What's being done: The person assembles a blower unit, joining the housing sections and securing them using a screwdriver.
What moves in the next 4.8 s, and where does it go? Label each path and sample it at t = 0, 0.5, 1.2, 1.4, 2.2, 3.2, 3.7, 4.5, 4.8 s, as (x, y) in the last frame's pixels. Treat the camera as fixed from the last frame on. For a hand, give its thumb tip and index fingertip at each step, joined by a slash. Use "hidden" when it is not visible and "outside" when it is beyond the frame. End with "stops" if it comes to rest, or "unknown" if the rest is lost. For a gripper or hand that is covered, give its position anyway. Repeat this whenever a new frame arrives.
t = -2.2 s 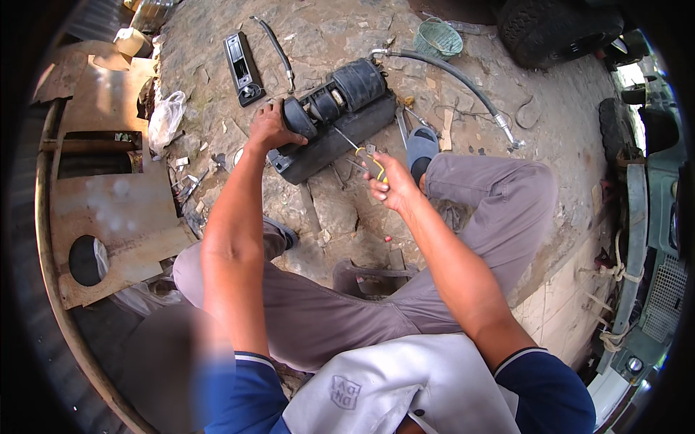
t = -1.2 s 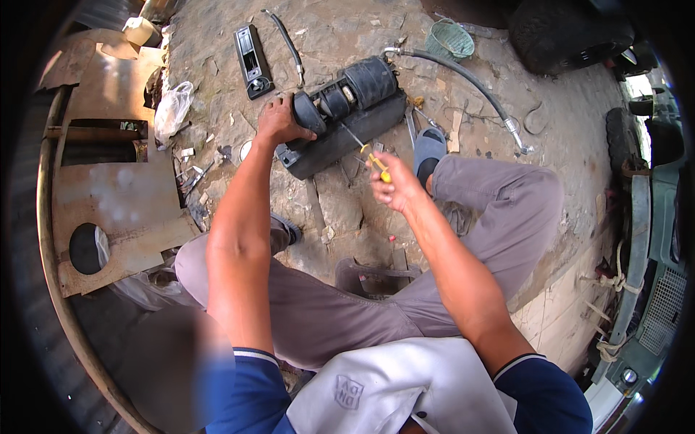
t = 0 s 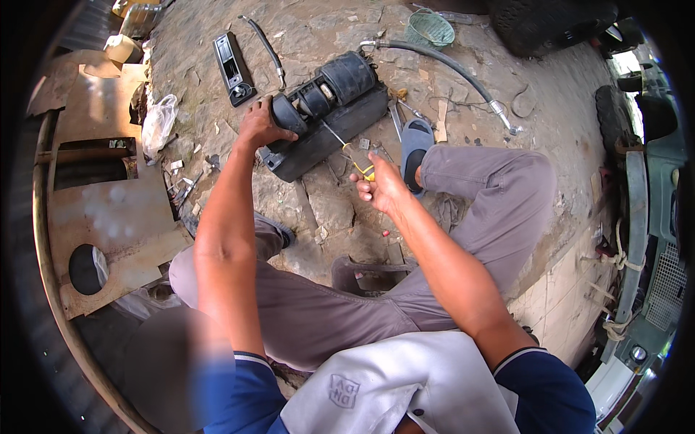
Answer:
right hand: (363, 153)/(361, 161) (351, 164)/(374, 146) (351, 163)/(366, 163) (355, 152)/(358, 164) (355, 155)/(358, 161) (348, 162)/(364, 154) (357, 150)/(350, 164) (353, 154)/(360, 167) (354, 155)/(354, 169)

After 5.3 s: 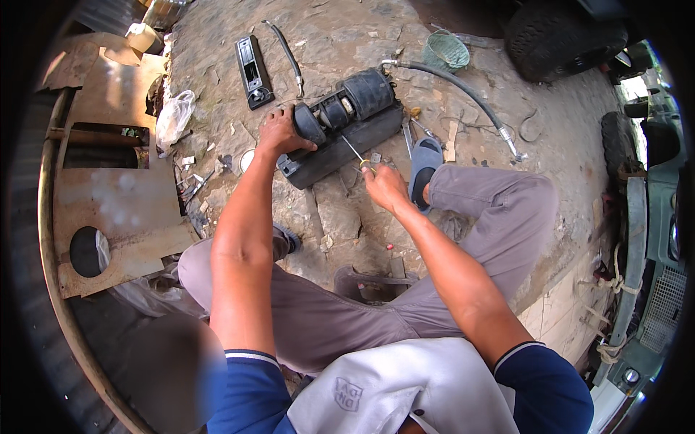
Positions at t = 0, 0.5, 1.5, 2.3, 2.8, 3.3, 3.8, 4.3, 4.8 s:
black blower unit with attached hose: (343, 126) (344, 127) (354, 131) (350, 140) (353, 136) (348, 138) (341, 130) stops
yellow and black screwdriver: (364, 163) (365, 165) (433, 66) (396, 77) (395, 75) (393, 75) (394, 78) (377, 66) (330, 121)
left hand: (312, 151)/(291, 105) (310, 152)/(289, 106) (329, 175)/(306, 126) (282, 144)/(294, 155) (285, 140)/(286, 150) (281, 144)/(290, 158) (274, 129)/(278, 148) (276, 127)/(269, 147) (273, 136)/(258, 150)
right hand: (365, 170)/(375, 174) (364, 170)/(368, 185) (437, 93)/(444, 86) (402, 94)/(411, 88) (402, 93)/(412, 93) (398, 94)/(410, 95) (396, 98)/(413, 104) (387, 83)/(388, 74) (351, 129)/(345, 116)

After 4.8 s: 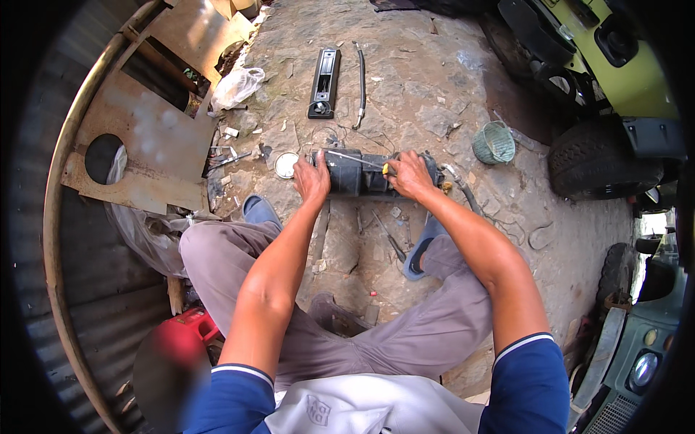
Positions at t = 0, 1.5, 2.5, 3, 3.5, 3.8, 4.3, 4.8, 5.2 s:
yellow and black screwdriver: (376, 166) (385, 249) (359, 252) (366, 249) stops
left hand: (320, 153)/(300, 157) (299, 191)/(286, 175) (346, 161)/(333, 149) (328, 151)/(321, 140) (313, 143)/(303, 134) (319, 142)/(310, 130) (311, 162)/(307, 151) (335, 160)/(327, 146) (349, 164)/(344, 150)
right hand: (388, 179)/(387, 165) (384, 249)/(396, 249) (363, 265)/(371, 258) (365, 260)/(374, 261) (400, 244)/(408, 243) (418, 222)/(418, 220) (519, 217)/(518, 221) (444, 297)/(441, 301) (430, 310)/(431, 317)

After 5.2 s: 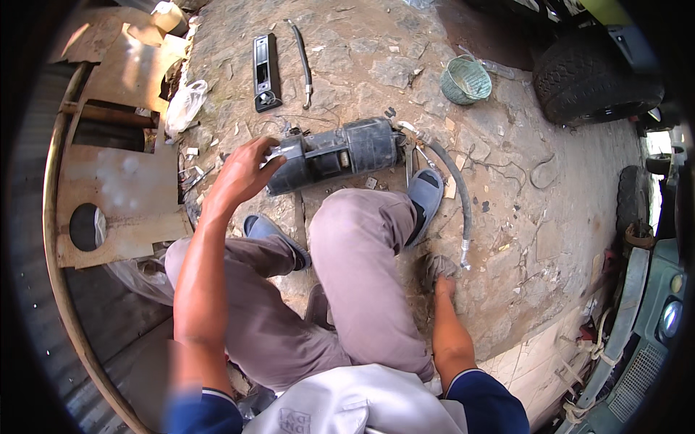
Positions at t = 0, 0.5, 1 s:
dirty grey rag: (437, 270) (569, 255) (559, 138)
left hand: (282, 160)/(275, 145) (265, 150)/(259, 136) (283, 156)/(291, 150)
right hand: (440, 273)/(444, 280) (570, 245)/(577, 242) (580, 112)/(565, 93)

